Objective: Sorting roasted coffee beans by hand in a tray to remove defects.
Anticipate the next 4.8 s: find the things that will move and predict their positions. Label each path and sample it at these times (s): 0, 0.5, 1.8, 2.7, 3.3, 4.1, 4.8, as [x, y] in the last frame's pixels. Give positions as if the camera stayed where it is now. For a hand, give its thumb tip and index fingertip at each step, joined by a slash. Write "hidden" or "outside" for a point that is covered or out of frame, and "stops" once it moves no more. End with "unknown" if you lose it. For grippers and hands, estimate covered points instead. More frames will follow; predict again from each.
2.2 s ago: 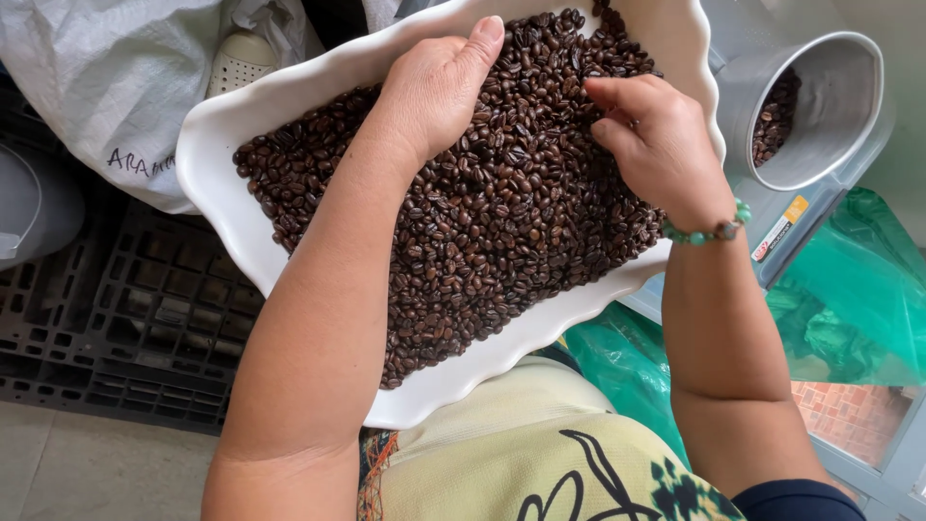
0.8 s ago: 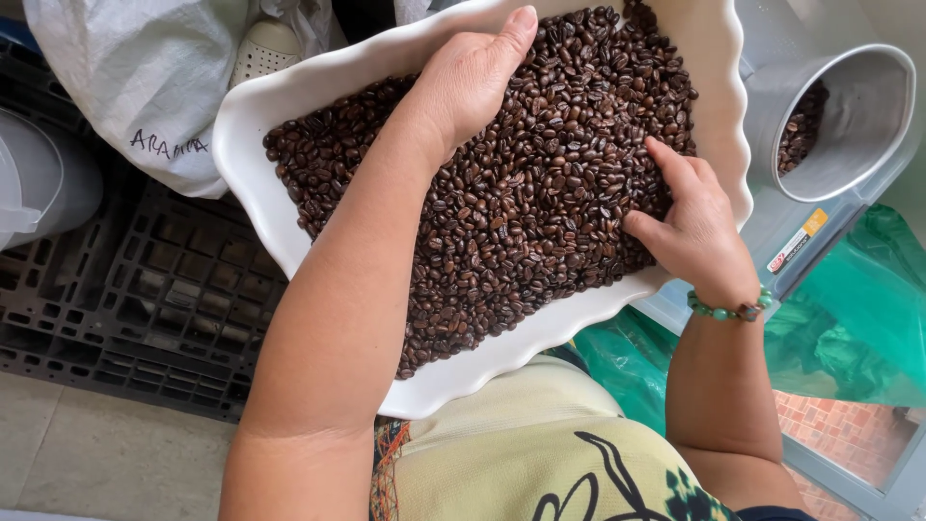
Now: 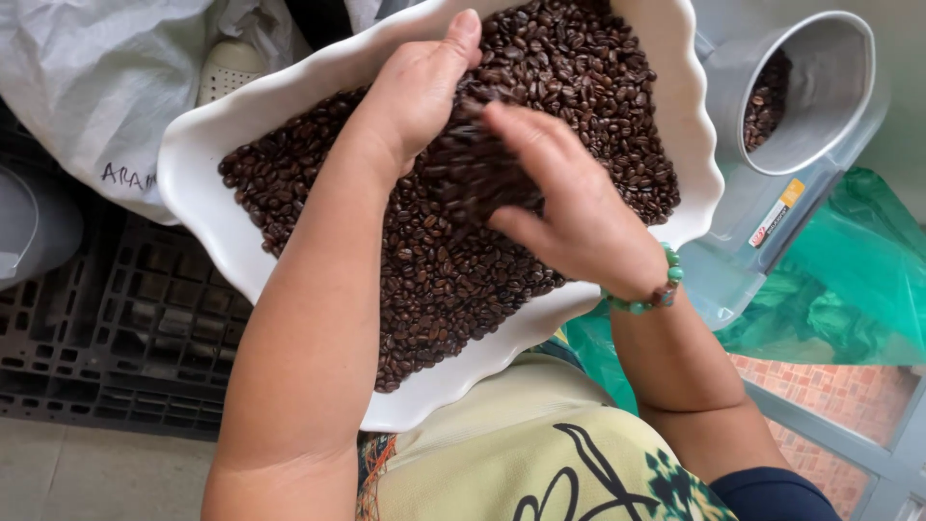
left hand: [470, 12]/[486, 61] [469, 13]/[477, 64] [466, 19]/[456, 81] [413, 107]/[424, 122] [426, 110]/[424, 120] [496, 50]/[469, 66] [513, 67]/[476, 135]
right hand: [504, 212]/[496, 113] [624, 181]/[640, 126] [487, 224]/[460, 202] [503, 306]/[458, 307] [578, 218]/[553, 192] [524, 293]/[511, 275] [517, 221]/[502, 164]

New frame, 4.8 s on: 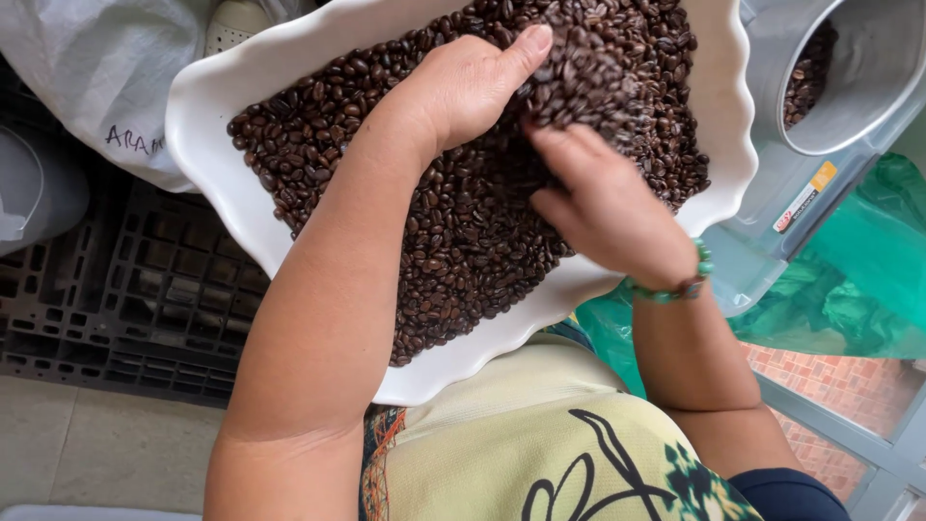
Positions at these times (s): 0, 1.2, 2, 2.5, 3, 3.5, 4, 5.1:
left hand: [550, 26]/[502, 103] [540, 3]/[515, 94] [537, 5]/[487, 82] outside/[476, 74] outside/[499, 65] outside/[482, 62] outside/[477, 56] outside/[484, 61]
right hand: [541, 196]/[529, 134] [571, 173]/[559, 94] [597, 152]/[587, 110] [610, 137]/[605, 96] [583, 142]/[580, 80] [551, 174]/[522, 129] [609, 105]/[605, 38] [562, 162]/[543, 90]

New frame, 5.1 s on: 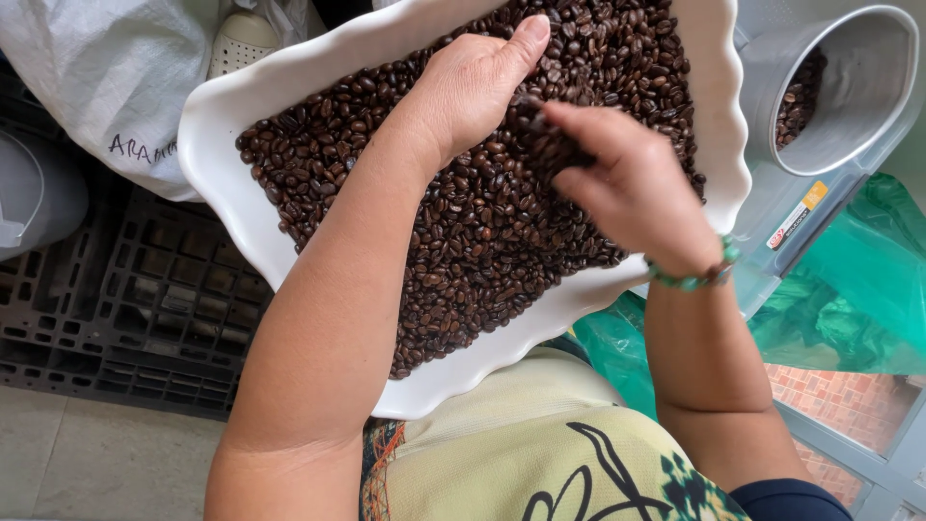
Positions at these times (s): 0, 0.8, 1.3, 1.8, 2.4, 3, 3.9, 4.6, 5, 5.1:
left hand: [542, 18]/[487, 84] [531, 5]/[501, 67] [530, 5]/[489, 75] [540, 13]/[499, 86] [539, 20]/[506, 87] [529, 27]/[485, 81] [531, 22]/[486, 91] [534, 33]/[489, 99] [532, 35]/[481, 97] [532, 34]/[480, 96]
right hand: [561, 180]/[543, 112] [597, 37]/outside [574, 85]/[555, 66] [534, 185]/[514, 110] [513, 229]/[476, 191] [621, 164]/[653, 88] [481, 248]/[449, 161] [681, 166]/[670, 104] [681, 147]/[678, 90] [680, 144]/[677, 89]

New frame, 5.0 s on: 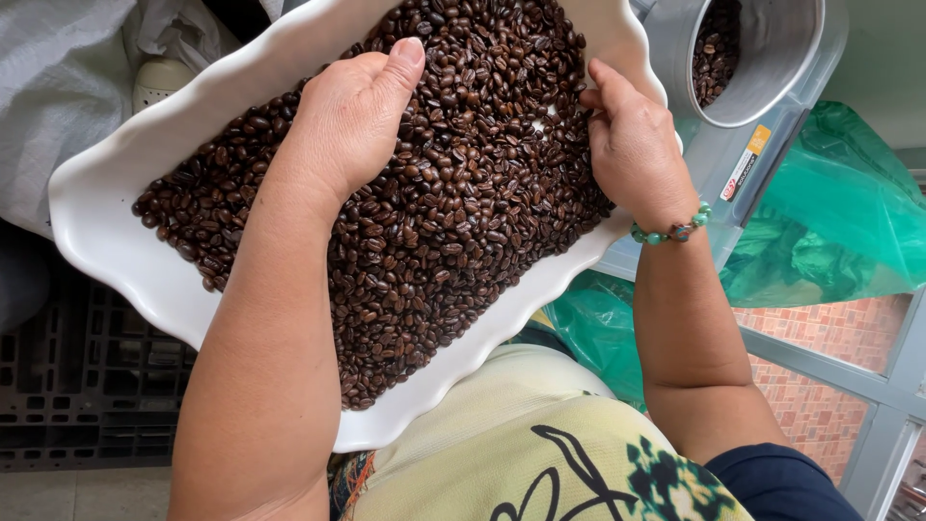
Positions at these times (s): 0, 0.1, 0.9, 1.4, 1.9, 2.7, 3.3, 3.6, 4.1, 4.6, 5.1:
left hand: [414, 41]/[380, 113] [413, 40]/[378, 112] [415, 40]/[377, 112] [414, 41]/[375, 108] [415, 37]/[388, 111] [411, 35]/[380, 106] [401, 24]/[360, 95] [405, 26]/[369, 102] [409, 26]/[384, 107] [409, 25]/[390, 109] [407, 25]/[392, 110]
right hand: [606, 120]/[592, 63] [605, 118]/[591, 63] [587, 95]/[578, 82] [579, 108]/[571, 96] [461, 207]/[429, 143] [450, 235]/[405, 207] [508, 154]/[487, 82] [502, 158]/[471, 93] [437, 142]/[427, 126] [435, 137]/[433, 137] [436, 145]/[430, 132]

